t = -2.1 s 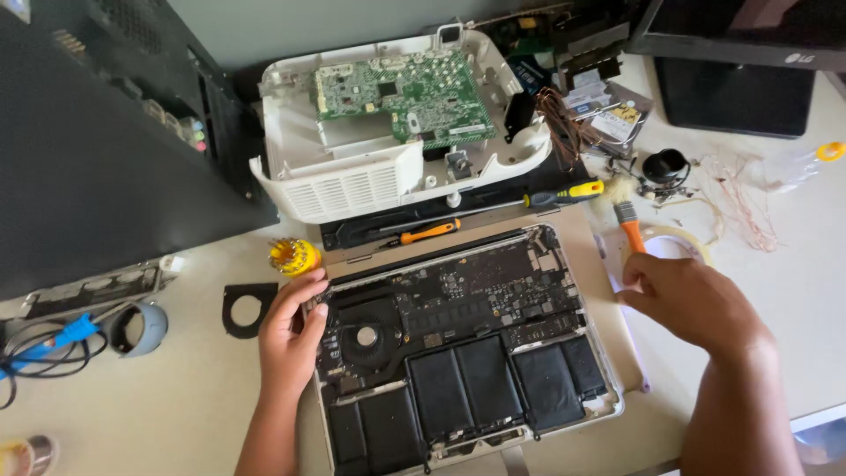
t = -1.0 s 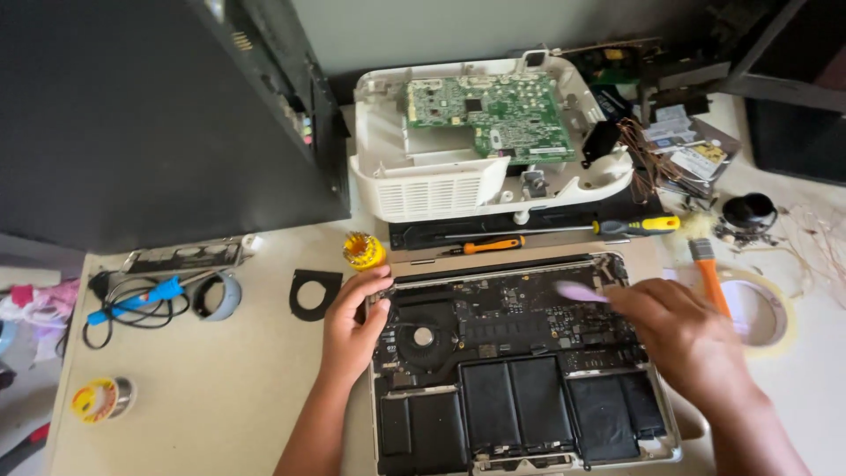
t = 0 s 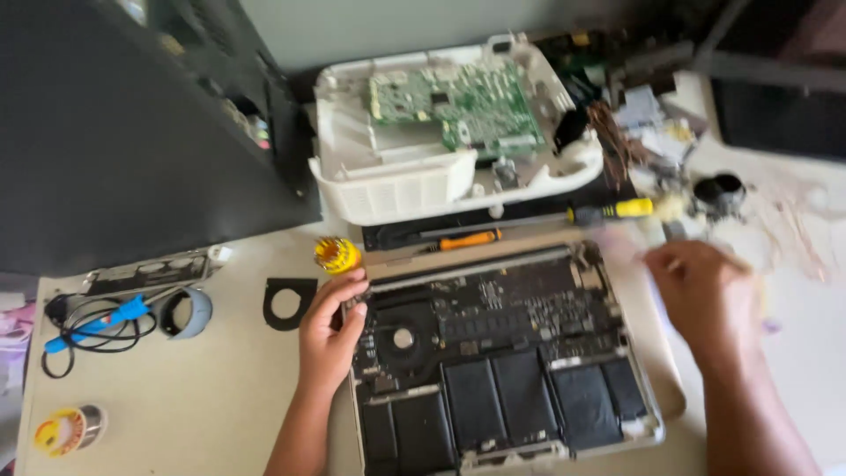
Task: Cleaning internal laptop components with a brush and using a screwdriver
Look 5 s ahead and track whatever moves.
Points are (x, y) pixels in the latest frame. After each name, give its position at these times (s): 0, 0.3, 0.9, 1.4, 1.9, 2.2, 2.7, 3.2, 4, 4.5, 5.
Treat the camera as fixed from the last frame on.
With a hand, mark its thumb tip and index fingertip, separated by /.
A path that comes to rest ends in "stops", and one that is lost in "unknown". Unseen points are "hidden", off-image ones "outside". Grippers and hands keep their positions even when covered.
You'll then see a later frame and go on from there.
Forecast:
purple toothbrush: (674, 275) (682, 269) (653, 281) (440, 294) (605, 275) (649, 258) (469, 340) (626, 292) (449, 336) (689, 281) (583, 349)
left hand: (360, 303)/(366, 284) (358, 307)/(362, 287) (362, 303)/(368, 285) (362, 306)/(343, 264) (357, 307)/(354, 272) (357, 306)/(355, 273) (357, 317)/(357, 277) (354, 316)/(362, 281) (351, 324)/(348, 270) (367, 316)/(367, 278) (369, 315)/(371, 282)
right hand: (657, 251)/(651, 259) (660, 253)/(662, 250) (625, 271)/(633, 270) (422, 301)/(392, 297) (626, 294)/(561, 256) (640, 274)/(625, 239) (496, 352)/(420, 331) (630, 311)/(606, 273) (463, 344)/(414, 326) (701, 297)/(682, 269) (595, 364)/(553, 332)

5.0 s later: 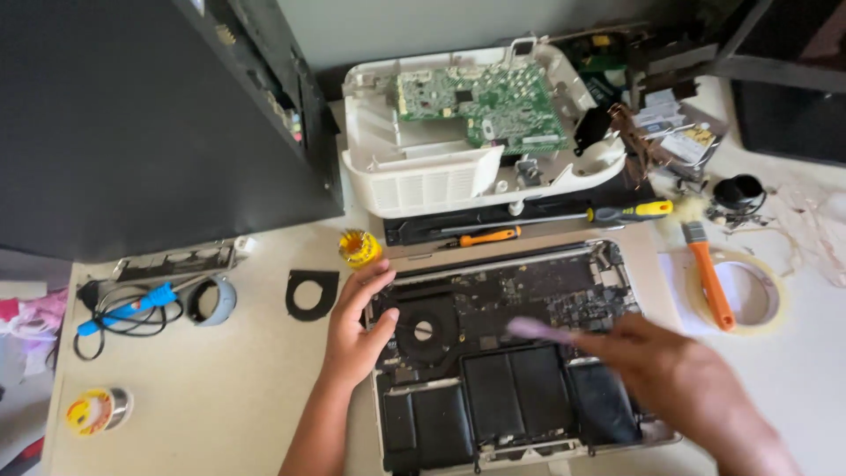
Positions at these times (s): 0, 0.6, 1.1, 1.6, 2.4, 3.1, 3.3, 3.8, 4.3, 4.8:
purple toothbrush: (601, 346) (669, 314) (723, 370) (720, 338) (698, 287) (686, 299) (665, 276) (631, 315) (672, 296) (599, 260)
left hand: (392, 306)/(395, 274) (387, 307)/(392, 273) (383, 305)/(390, 274) (385, 304)/(391, 273) (386, 306)/(392, 272) (385, 307)/(391, 273) (387, 305)/(391, 273) (385, 307)/(391, 275) (386, 304)/(393, 272) (386, 307)/(378, 260)
right hand: (613, 362)/(571, 329) (684, 327)/(665, 320) (748, 385)/(710, 364) (732, 351)/(701, 336) (707, 292)/(679, 287) (690, 305)/(678, 303) (672, 283)/(667, 272) (642, 324)/(627, 330) (668, 311)/(664, 303) (602, 264)/(602, 257)

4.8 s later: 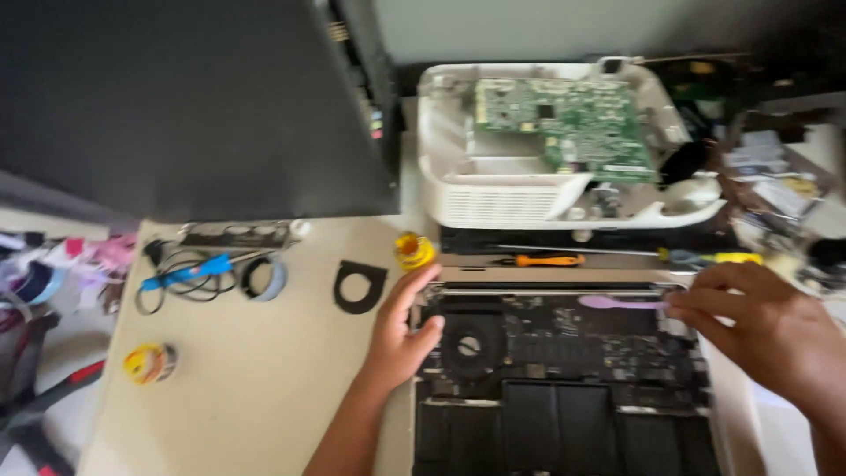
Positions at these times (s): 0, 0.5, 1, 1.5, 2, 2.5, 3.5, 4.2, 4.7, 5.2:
purple toothbrush: (671, 307) (514, 311) (617, 300) (707, 291) (554, 304) (534, 285) (599, 286) (729, 306) (747, 362) (722, 331)
left hand: (436, 317)/(436, 269) (435, 321)/(425, 261) (429, 324)/(450, 282) stops
right hand: (675, 312)/(675, 304) (526, 333)/(489, 301) unknown

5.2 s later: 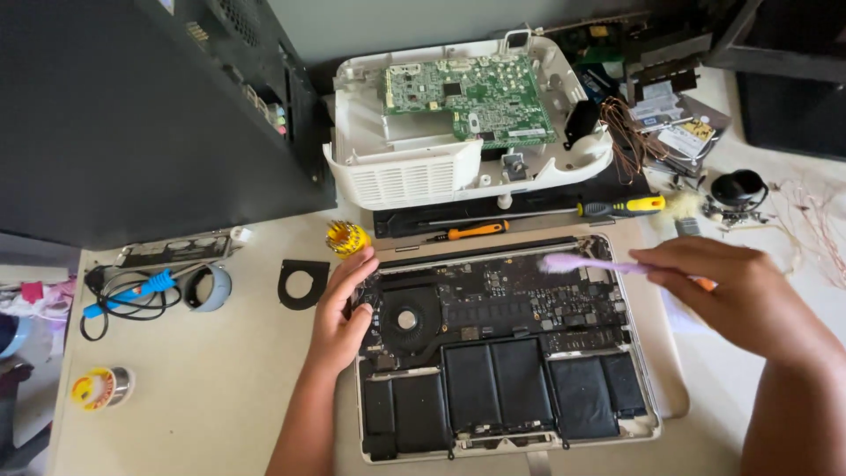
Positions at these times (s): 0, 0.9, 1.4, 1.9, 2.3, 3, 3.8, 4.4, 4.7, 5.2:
purple toothbrush: (628, 268) (686, 251) (720, 254) (690, 256) (628, 281) (485, 379) (492, 291) (479, 293) (519, 361) (511, 332)
right hand: (659, 278)/(638, 250) (696, 255)/(701, 251) (727, 266)/(724, 259) (695, 266)/(693, 267) (635, 275)/(637, 268) (511, 364)/(472, 358) (513, 307)/(492, 286) (515, 302)/(482, 285) (543, 357)/(509, 350) (542, 346)/(511, 334)

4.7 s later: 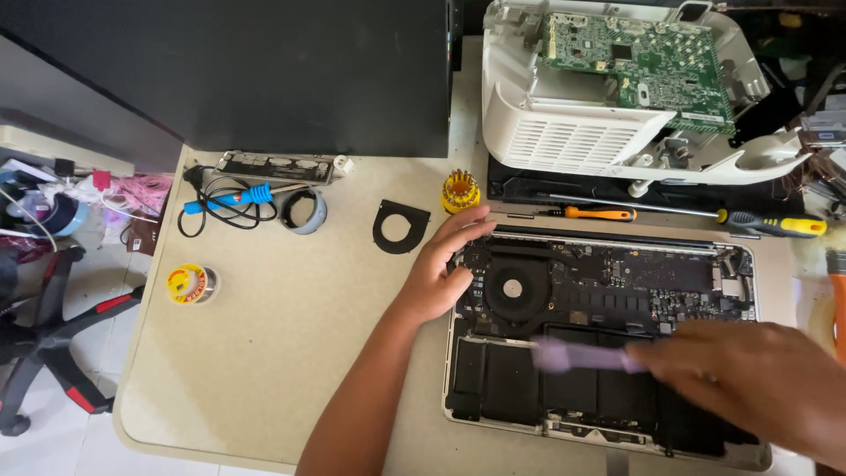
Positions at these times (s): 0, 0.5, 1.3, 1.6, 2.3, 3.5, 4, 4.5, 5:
purple toothbrush: (632, 360) (624, 329) (635, 262) (639, 301) (580, 319) (657, 450) (633, 405) outside (619, 366)
right hand: (661, 362)/(623, 346) (660, 350)/(625, 330) (674, 306)/(649, 304) (666, 309)/(636, 296) (599, 325)/(566, 310) (673, 448)/(635, 449) (668, 417)/(634, 384) outside (687, 424)/(639, 363)

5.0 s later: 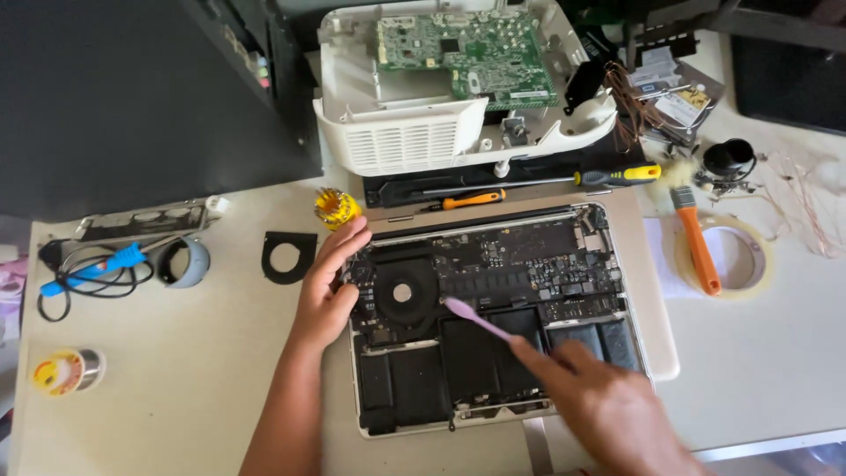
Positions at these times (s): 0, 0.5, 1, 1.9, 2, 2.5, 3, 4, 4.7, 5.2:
purple toothbrush: (516, 341) (541, 307) (540, 208) (540, 286) (553, 207) (576, 258) (599, 213) (676, 220) (695, 186) (675, 219)
right hand: (581, 381)/(529, 335) (578, 323)/(550, 301) (558, 241)/(533, 229) (546, 273)/(544, 277) (552, 231)/(554, 234) (592, 250)/(590, 251) (626, 224)/(622, 237) (704, 213)/(701, 216) (725, 182)/(717, 179) (697, 210)/(687, 208)

